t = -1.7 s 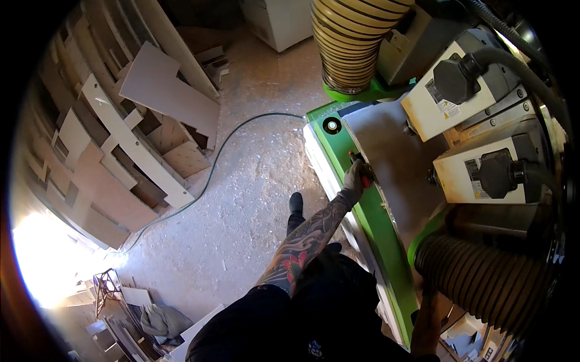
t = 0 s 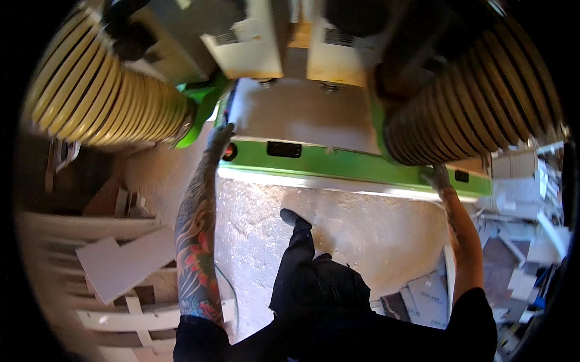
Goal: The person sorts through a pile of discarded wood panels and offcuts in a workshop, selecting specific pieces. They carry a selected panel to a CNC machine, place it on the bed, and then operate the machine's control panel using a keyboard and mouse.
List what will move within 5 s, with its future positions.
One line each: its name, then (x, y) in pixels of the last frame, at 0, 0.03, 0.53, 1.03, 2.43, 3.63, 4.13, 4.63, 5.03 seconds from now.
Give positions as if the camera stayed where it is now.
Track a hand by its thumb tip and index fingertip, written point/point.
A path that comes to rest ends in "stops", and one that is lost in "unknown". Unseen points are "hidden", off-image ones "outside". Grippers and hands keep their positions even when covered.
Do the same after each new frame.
red and black utility knife: (227, 145) (217, 149) (219, 140) (225, 141) (242, 125) (177, 272) (172, 280) (130, 256) (119, 246)
left hand: (224, 128)/(225, 135) (222, 129)/(223, 137) (225, 126)/(224, 134) (230, 125)/(232, 132) (243, 128)/(242, 128) (178, 267)/(181, 266) (174, 280)/(176, 279) (130, 254)/(133, 255) (119, 243)/(122, 243)
right hand: (418, 163)/(422, 152) (414, 161)/(418, 150) (421, 158)/(424, 148) (424, 157)/(427, 146) (357, 147)/(360, 128) (313, 157)/(321, 145) (245, 213)/(249, 209) (117, 163)/(120, 157) (71, 150)/(68, 141)

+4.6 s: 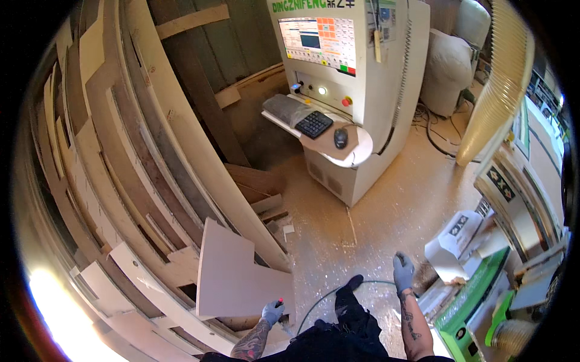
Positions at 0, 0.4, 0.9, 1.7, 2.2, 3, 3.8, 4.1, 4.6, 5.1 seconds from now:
red and black utility knife: (278, 303) (271, 280) (268, 223) (267, 207) (269, 208) (266, 213) stops
left hand: (284, 306)/(282, 305) (278, 281)/(276, 280) (272, 224)/(272, 226) (270, 209)/(270, 212) (273, 210)/(271, 214) (270, 214)/(270, 216) stops
right hand: (396, 259)/(399, 254) (349, 160)/(355, 148) (336, 138)/(339, 127) (334, 137)/(339, 127) (336, 139)/(341, 128) (333, 137)/(334, 127) (333, 139)/(334, 128) stops

